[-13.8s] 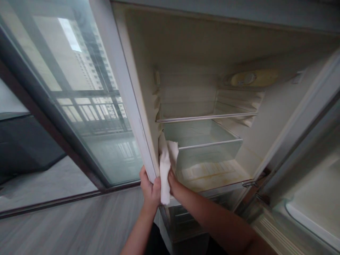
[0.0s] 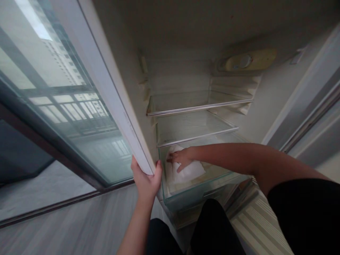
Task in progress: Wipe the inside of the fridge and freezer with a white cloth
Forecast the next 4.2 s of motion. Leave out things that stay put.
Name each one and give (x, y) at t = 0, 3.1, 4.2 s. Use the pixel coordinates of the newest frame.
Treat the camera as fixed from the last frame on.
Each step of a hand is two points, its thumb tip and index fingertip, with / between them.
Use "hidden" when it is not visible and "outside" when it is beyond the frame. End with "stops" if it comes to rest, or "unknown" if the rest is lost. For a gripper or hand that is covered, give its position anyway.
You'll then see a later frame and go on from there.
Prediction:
white cloth: (184, 166) hidden (181, 181)

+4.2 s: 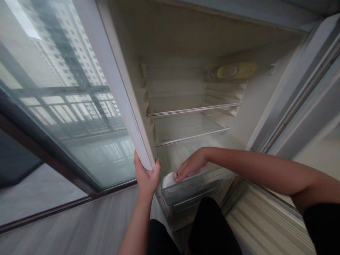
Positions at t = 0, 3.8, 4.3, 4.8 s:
white cloth: (178, 177) hidden hidden (199, 137)

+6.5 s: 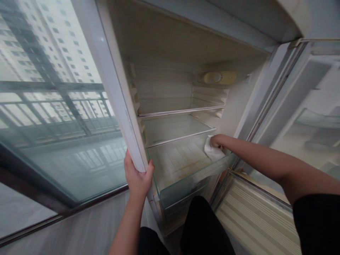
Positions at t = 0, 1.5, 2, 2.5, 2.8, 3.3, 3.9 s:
white cloth: (213, 149) hidden (176, 167) (175, 157) (161, 158) (187, 144) (176, 159)
clear plastic crisper drawer: (189, 166) hidden (182, 139) stops
left hand: (152, 162)/(128, 149) (139, 170)/(134, 160) (150, 168)/(133, 158) stops

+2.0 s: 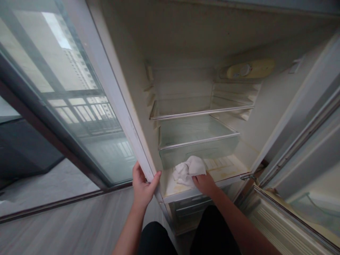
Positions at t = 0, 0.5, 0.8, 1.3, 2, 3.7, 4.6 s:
white cloth: (189, 171) (188, 161) (174, 159) (202, 147) (190, 163) hidden (229, 171)
left hand: (159, 171)/(144, 159) (160, 171)/(144, 161) (160, 171)/(145, 161) (160, 171)/(145, 161) (161, 171)/(145, 161) (183, 229)/(177, 209) (172, 202)/(170, 190)
right hand: (193, 174)/(192, 172) (189, 167)/(187, 167) (174, 170)/(172, 163) (195, 156)/(202, 143) (189, 165)/(192, 164) unknown

